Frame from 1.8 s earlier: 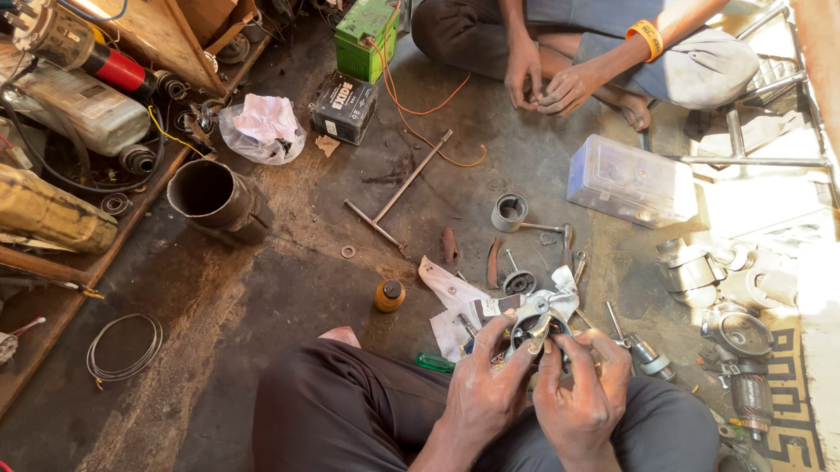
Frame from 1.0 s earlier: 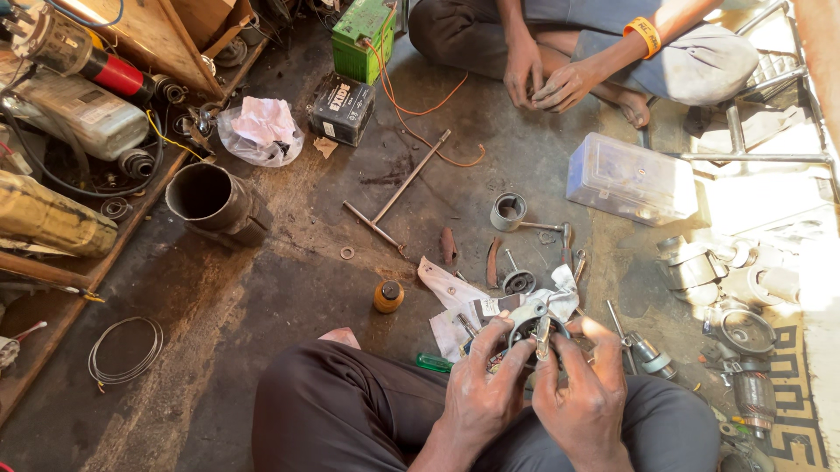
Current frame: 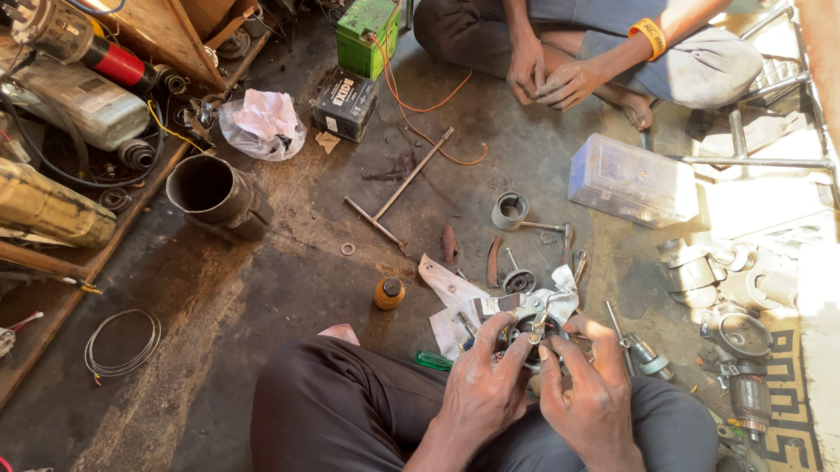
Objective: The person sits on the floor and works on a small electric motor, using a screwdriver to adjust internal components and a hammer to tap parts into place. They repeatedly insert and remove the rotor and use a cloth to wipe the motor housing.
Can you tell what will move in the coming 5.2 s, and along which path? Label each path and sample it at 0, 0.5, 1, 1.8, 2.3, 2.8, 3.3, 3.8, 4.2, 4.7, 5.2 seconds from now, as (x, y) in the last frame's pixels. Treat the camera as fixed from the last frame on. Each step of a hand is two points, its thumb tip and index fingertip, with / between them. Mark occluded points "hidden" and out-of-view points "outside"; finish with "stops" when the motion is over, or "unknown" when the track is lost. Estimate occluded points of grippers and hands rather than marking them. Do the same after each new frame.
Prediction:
left hand: (521, 374)/(528, 335) (530, 378)/(534, 345) (531, 375)/(539, 345) (530, 370)/(535, 333) (524, 372)/(535, 333) (525, 373)/(537, 339) (529, 378)/(540, 341) (531, 383)/(538, 340) (538, 382)/(540, 347) (536, 386)/(541, 341) (542, 387)/(543, 349)
right hand: (547, 354)/(554, 338) (553, 355)/(562, 336) (555, 352)/(566, 342) (549, 359)/(560, 340) (551, 364)/(555, 344) (553, 365)/(555, 345) (554, 369)/(554, 350) (557, 374)/(560, 351) (556, 370)/(565, 353) (557, 373)/(561, 355) (558, 373)/(569, 356)

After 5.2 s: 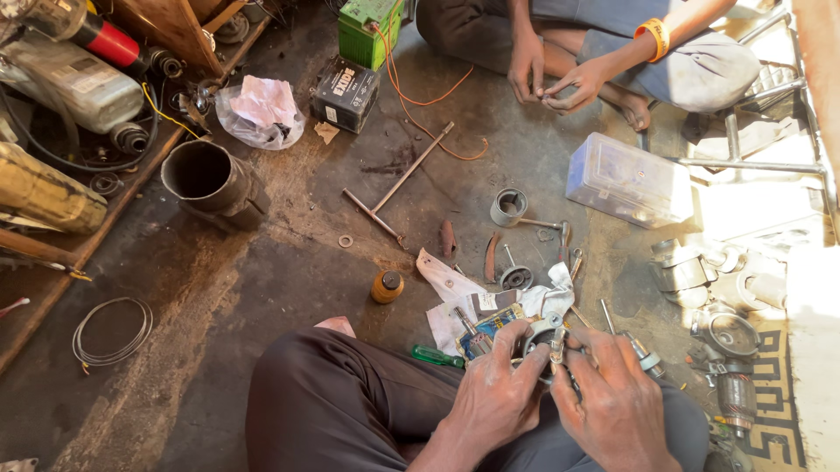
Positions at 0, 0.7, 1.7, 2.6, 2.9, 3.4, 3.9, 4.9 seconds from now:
round metal motor end housing with brush holder: (545, 347) (547, 348) (550, 350) (551, 354) (553, 356) (554, 359) (557, 362) (549, 347)
left hand: (541, 383)/(544, 346) (536, 378)/(544, 351) (534, 379)/(548, 357) (537, 389)/(547, 368) (538, 389)/(550, 375) (538, 391)/(552, 376) (543, 397)/(557, 380) (532, 381)/(538, 363)
right hand: (558, 369)/(569, 353) (571, 372)/(568, 353) (556, 388)/(554, 365) (551, 389)/(558, 367) (546, 396)/(559, 364) (549, 402)/(568, 365) (552, 404)/(571, 368) (554, 371)/(570, 382)

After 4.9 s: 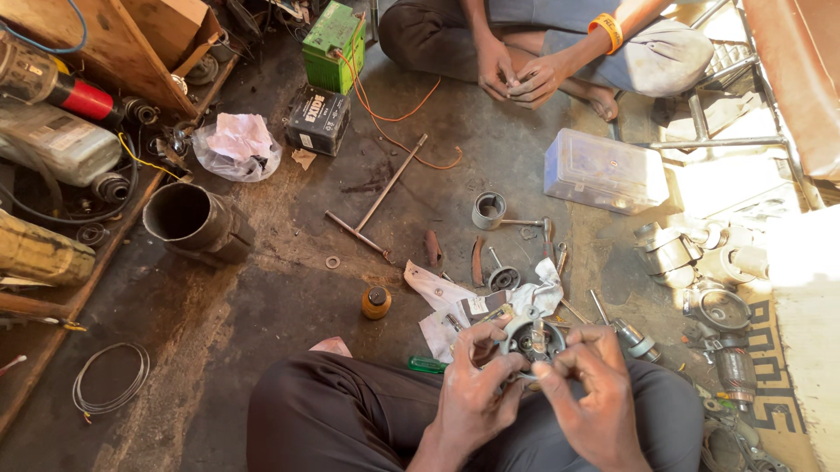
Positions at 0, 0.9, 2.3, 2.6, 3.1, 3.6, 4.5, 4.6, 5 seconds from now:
round metal motor end housing with brush holder: (533, 345) (528, 337) (438, 310) (433, 310) (421, 314) (388, 300) (341, 356) (362, 346) (457, 309)
left hand: (520, 380)/(521, 362) (527, 385)/(544, 368) (456, 346)/(406, 304) (452, 348)/(399, 304) (435, 353)/(386, 300) (404, 329)/(357, 283) (362, 386)/(284, 337) (382, 376)/(307, 326) (478, 342)/(415, 276)
right hand: (542, 368)/(558, 377) (543, 347)/(527, 331) (525, 465)/(518, 451) outside/(520, 450) outside outside (613, 381)/(603, 332) (579, 344)/(564, 325) (575, 252)/(569, 242)

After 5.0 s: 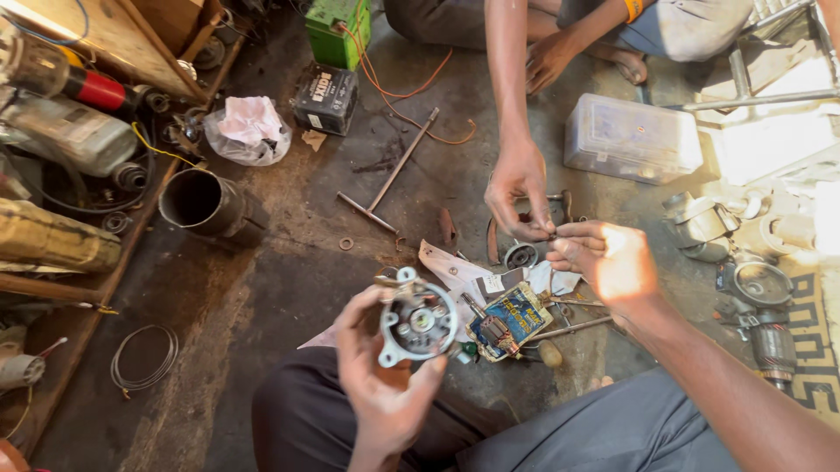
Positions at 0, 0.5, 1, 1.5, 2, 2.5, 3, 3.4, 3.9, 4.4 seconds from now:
round metal motor end housing with brush holder: (419, 320) (468, 302) (484, 315) (488, 318) (488, 315) (483, 311) (490, 308) (491, 309) (489, 307) (502, 319)
left hand: (441, 353)/(374, 286) (488, 335)/(436, 277) (499, 345)/(457, 292) (500, 348)/(462, 291) (501, 346)/(460, 298) (490, 341)/(474, 317) (483, 334)/(479, 305) (489, 345)/(483, 307) (497, 347)/(480, 313) (505, 360)/(494, 327)
right hand: (560, 243)/(555, 231) (559, 275)/(550, 257) (511, 325)/(508, 303) (511, 327)/(509, 309) (520, 334)/(497, 314) (498, 357)/(491, 308) (500, 344)/(497, 307) (507, 345)/(504, 311) (521, 343)/(509, 307) (522, 331)/(520, 314)

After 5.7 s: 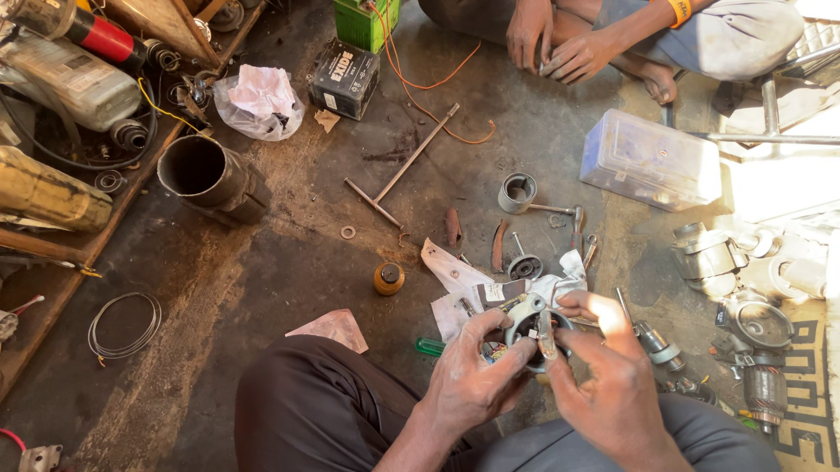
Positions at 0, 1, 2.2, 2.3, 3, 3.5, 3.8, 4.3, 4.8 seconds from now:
right hand: (552, 356)/(554, 327) (549, 362)/(550, 336) (556, 365)/(552, 345) (556, 366)/(552, 346) (561, 365)/(558, 344) stops

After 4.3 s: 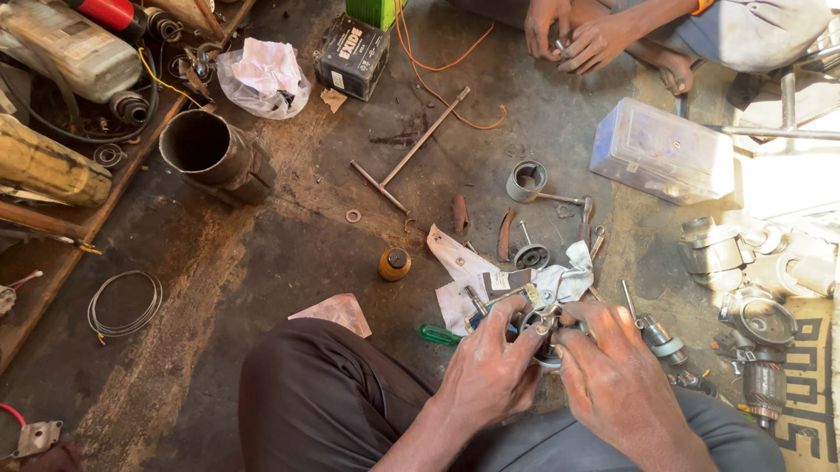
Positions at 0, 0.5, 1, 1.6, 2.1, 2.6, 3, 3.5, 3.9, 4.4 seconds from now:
left hand: (533, 362)/(543, 322) (540, 375)/(551, 330) (546, 375)/(551, 333) (545, 373)/(549, 336) (539, 370)/(546, 333) (535, 369)/(544, 331) (524, 370)/(535, 329) (528, 382)/(536, 344) (530, 373)/(540, 351) (520, 382)/(548, 356)
right hand: (564, 359)/(563, 338) (569, 361)/(566, 341) (566, 355)/(569, 334) (587, 362)/(568, 341) (573, 361)/(566, 339) (562, 373)/(561, 346) (559, 372)/(556, 349) (557, 382)/(551, 361) stops

